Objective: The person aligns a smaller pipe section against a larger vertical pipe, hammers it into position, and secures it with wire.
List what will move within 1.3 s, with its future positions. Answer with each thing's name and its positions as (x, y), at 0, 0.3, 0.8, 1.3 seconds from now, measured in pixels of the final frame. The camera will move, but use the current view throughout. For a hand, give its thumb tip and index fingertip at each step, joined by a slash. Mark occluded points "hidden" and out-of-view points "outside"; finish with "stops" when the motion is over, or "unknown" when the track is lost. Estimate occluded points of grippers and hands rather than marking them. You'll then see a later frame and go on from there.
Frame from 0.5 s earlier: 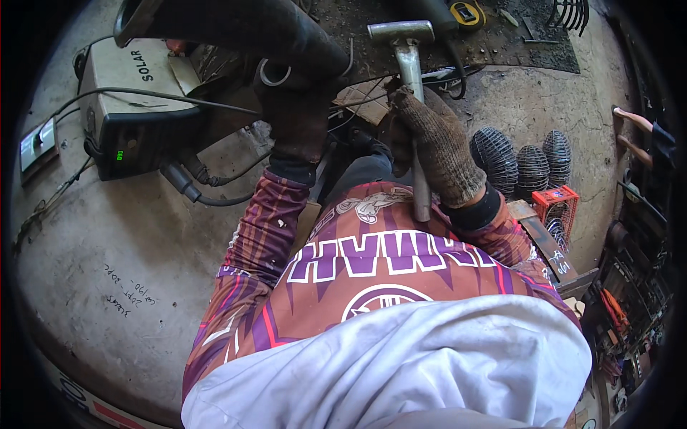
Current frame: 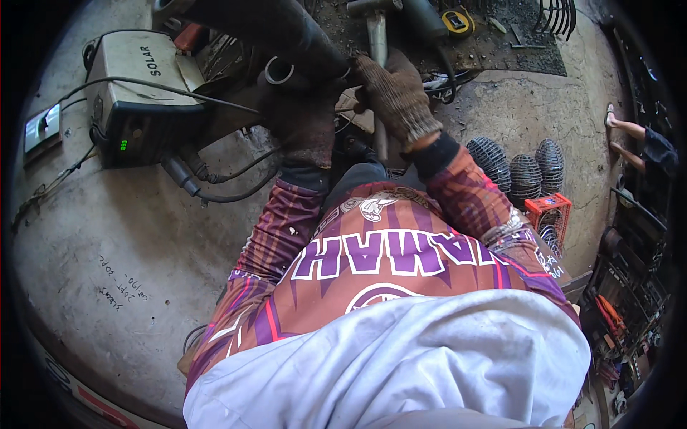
metal hammer: (379, 56) (373, 52) (386, 41) (368, 43)
curved metal wire: (341, 76) (340, 90) (337, 115) (351, 123)
left hand: (347, 77)/(303, 57) (343, 99)/(317, 75) (334, 123)/(344, 123) (328, 117)/(348, 119)
right hand: (359, 63)/(367, 71) (354, 59)/(363, 61) (369, 50)/(376, 31) (374, 53)/(372, 16)

